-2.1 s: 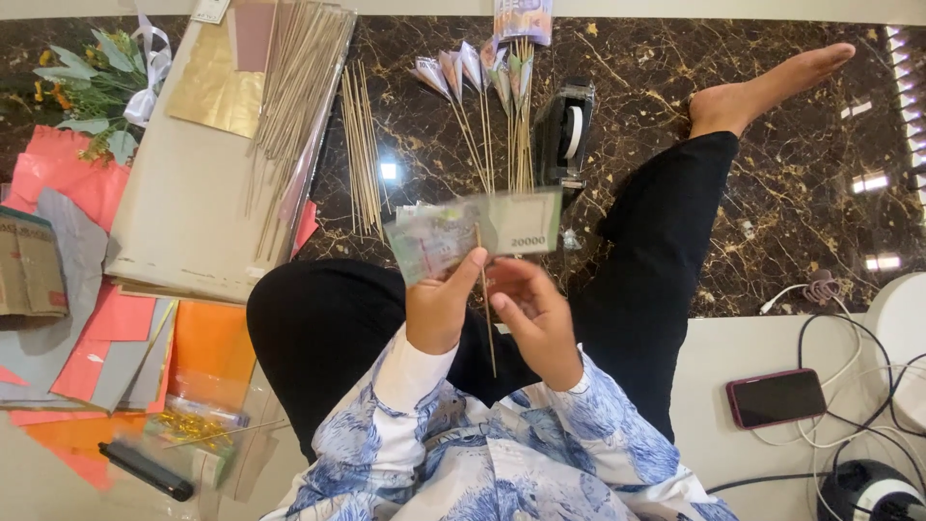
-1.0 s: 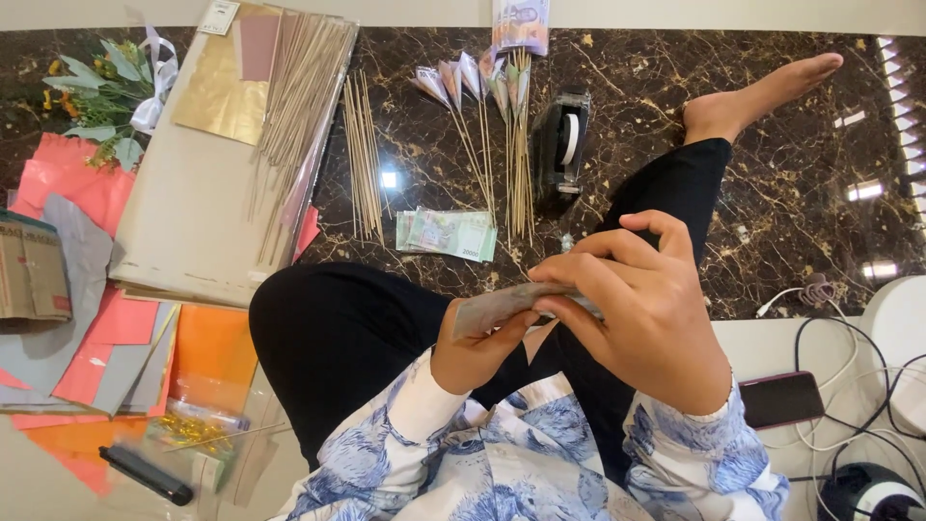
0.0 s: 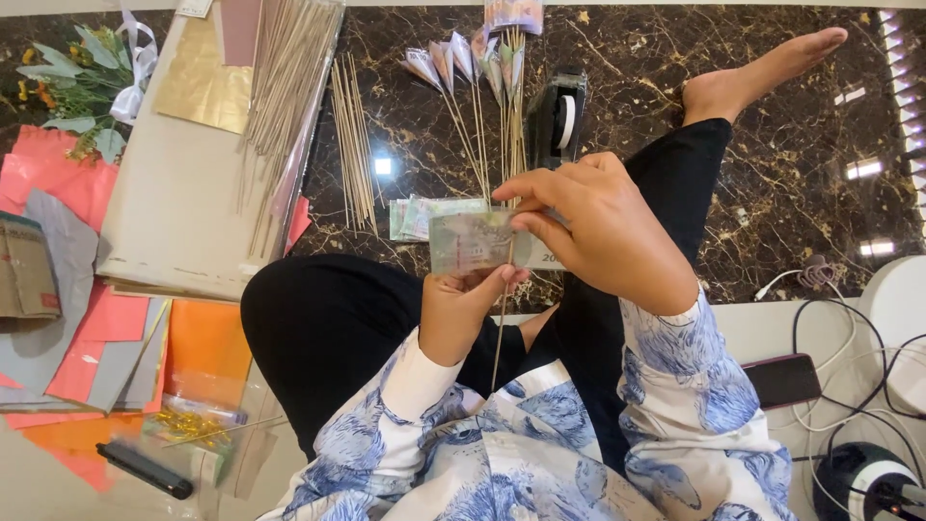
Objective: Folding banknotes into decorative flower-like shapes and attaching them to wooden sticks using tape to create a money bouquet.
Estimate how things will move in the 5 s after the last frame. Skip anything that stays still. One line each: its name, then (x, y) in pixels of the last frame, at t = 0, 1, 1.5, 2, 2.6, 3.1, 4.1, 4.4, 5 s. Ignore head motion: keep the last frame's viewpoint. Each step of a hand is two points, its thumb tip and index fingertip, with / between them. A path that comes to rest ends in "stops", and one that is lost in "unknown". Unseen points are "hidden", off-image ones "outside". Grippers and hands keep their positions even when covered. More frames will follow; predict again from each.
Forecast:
green 20000 banknote on a wooden stick: (489, 242) (473, 214) (464, 213) (464, 215) stops
left hand: (507, 274)/(509, 261) (479, 242)/(477, 231) (474, 238)/(470, 230) (473, 241)/(469, 233) (471, 241)/(467, 232) stops
right hand: (514, 223)/(500, 195) (525, 251)/(534, 195) (575, 207)/(582, 177) (565, 173)/(574, 162) (571, 189)/(593, 174) (565, 195)/(581, 185) (575, 202)/(584, 198) (583, 205)/(587, 202) (596, 208)/(597, 204)

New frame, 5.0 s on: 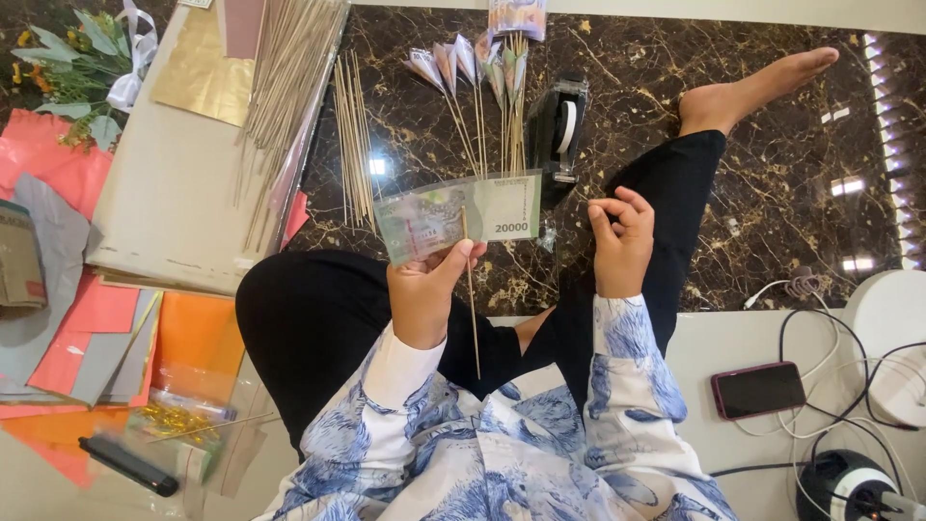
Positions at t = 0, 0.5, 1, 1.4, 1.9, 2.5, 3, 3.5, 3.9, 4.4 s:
left hand: (470, 243)/(463, 230) (485, 241)/(473, 232) (485, 247)/(468, 237) (490, 247)/(466, 233) (484, 245)/(465, 234) (480, 249)/(456, 235) (477, 246)/(458, 230) (473, 243)/(456, 227) (473, 245)/(462, 234) (481, 249)/(472, 237)
right hand: (596, 207)/(597, 203) (523, 252)/(525, 246) (484, 237)/(492, 224) (477, 236)/(486, 224) (473, 234)/(485, 223) (471, 240)/(472, 226) (458, 277)/(462, 221) (460, 280)/(464, 214) (459, 280)/(473, 208) (476, 277)/(561, 189)

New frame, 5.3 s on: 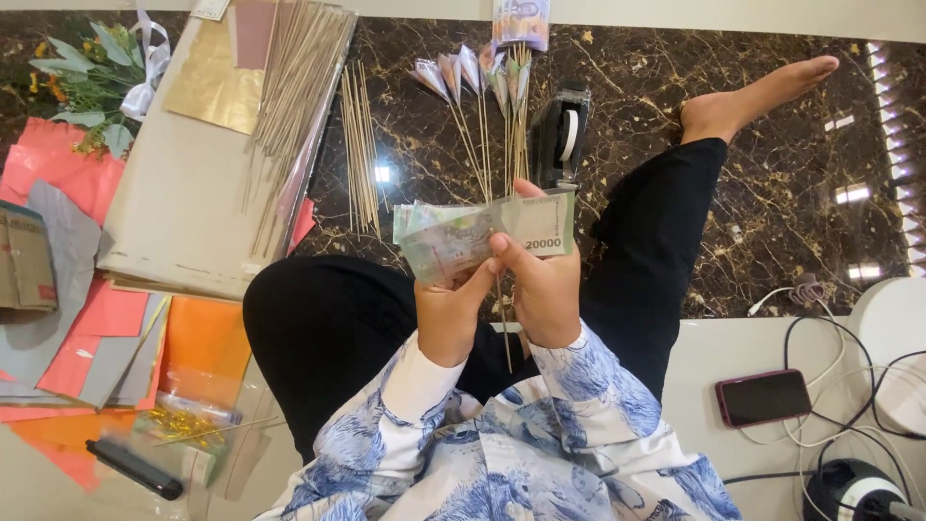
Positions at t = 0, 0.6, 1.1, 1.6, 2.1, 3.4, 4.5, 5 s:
green 20000 banknote on a wooden stick: (488, 236) (445, 217) (421, 212) (436, 216) (519, 265) (504, 235) (473, 222) (468, 220)
left hand: (500, 263)/(485, 240) (463, 246)/(452, 227) (442, 239)/(436, 230) (456, 246)/(450, 233) (529, 294)/(520, 274) (505, 266)/(504, 248) (493, 246)/(491, 240) (455, 263)/(473, 257)
right hand: (484, 240)/(521, 182) (602, 205)/(560, 187) (595, 221)/(576, 210) (583, 237)/(575, 227) (525, 280)/(558, 216) (525, 249)/(552, 237) (495, 219)/(517, 218) (436, 261)/(462, 254)

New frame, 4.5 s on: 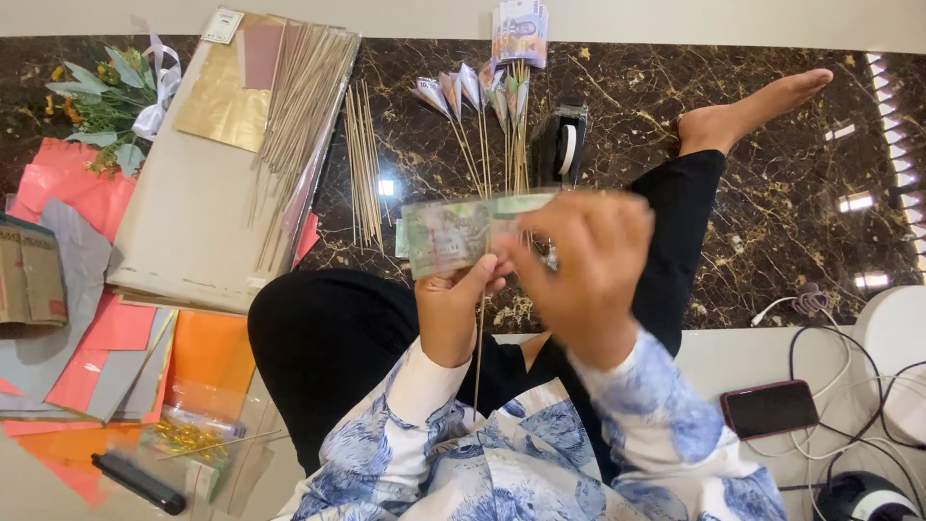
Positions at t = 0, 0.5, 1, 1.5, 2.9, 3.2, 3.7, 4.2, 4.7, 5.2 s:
green 20000 banknote on a wooden stick: (472, 233) (466, 230) (488, 225) (499, 233) (498, 239) (501, 234) (512, 242) (540, 267) (517, 281) (496, 303)
left hand: (491, 257)/(489, 251) (454, 274)/(472, 268) (502, 264)/(497, 250) (500, 266)/(497, 246) (498, 268)/(495, 276) (495, 267)/(503, 246) (499, 275)/(498, 249) (514, 317)/(517, 291) (485, 276)/(480, 259) (513, 304)/(502, 258)
right hand: (489, 228)/(510, 226) (434, 269)/(458, 263) (489, 230)/(505, 225) (508, 234)/(513, 221) (488, 254)/(516, 198) (502, 232)/(529, 195) (504, 252)/(510, 237) (525, 297)/(548, 234) (537, 329)/(549, 265) (516, 310)/(505, 293)

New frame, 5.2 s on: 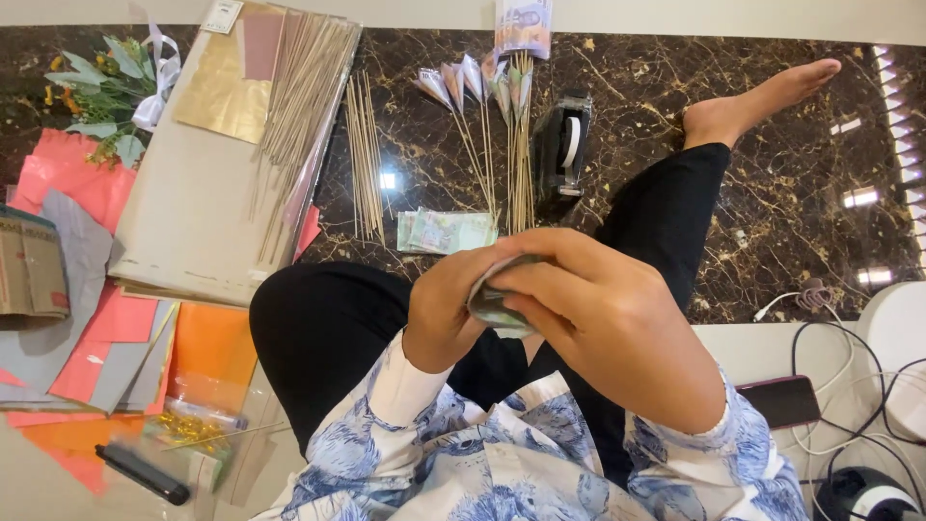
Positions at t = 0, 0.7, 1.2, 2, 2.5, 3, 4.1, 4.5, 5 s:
green 20000 banknote on a wooden stick: (496, 294) (503, 300) (507, 295) (508, 270) (510, 286) (518, 292) (524, 336) (487, 277) (499, 276)
left hand: (514, 295)/(503, 249) (498, 287)/(497, 253) (498, 295)/(488, 264) (499, 293)/(490, 260) (484, 285)/(493, 260) (503, 300)/(512, 270) (521, 328)/(515, 304) (509, 306)/(512, 265) (509, 300)/(512, 270)
right hand: (516, 300)/(506, 284) (533, 296)/(535, 292) (533, 318)/(517, 291) (510, 289)/(521, 273) (543, 298)/(535, 288) (504, 316)/(507, 306) (500, 352)/(503, 316) (509, 317)/(502, 220) (503, 314)/(500, 238)

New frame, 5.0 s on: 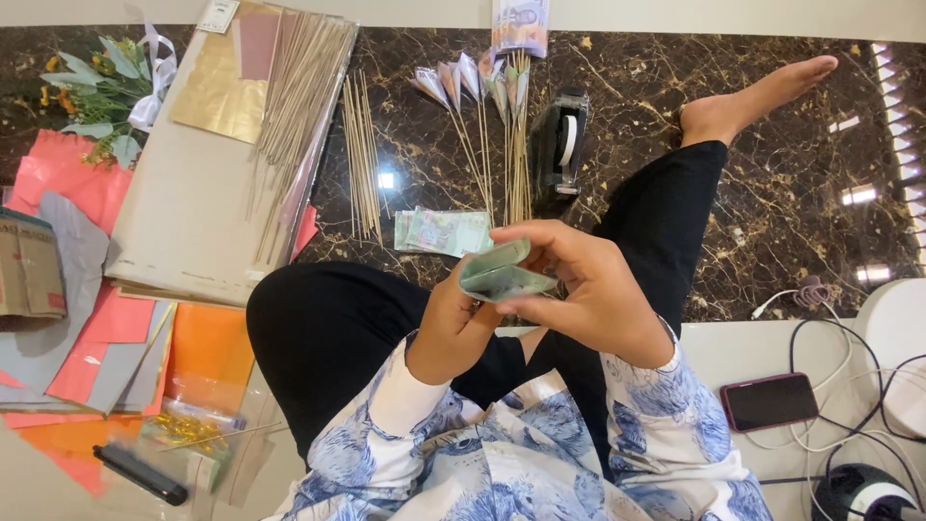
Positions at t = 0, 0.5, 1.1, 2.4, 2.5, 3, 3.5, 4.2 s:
green 20000 banknote on a wooden stick: (499, 274) (507, 233) (502, 232) (473, 225) (470, 225) (476, 224) (476, 226) (467, 221)
left hand: (509, 298)/(512, 268) (496, 279)/(495, 229) (495, 276)/(498, 240) (467, 249)/(472, 247) (465, 249)/(471, 248) (473, 249)/(479, 250) (471, 253)/(475, 254) (463, 244)/(474, 238)
right hand: (503, 311)/(500, 235) (496, 265)/(517, 195) (481, 261)/(512, 202) (569, 185)/(586, 171) (567, 190)/(587, 178) (562, 200)/(579, 190) (564, 202)/(578, 191) (534, 220)/(541, 211)

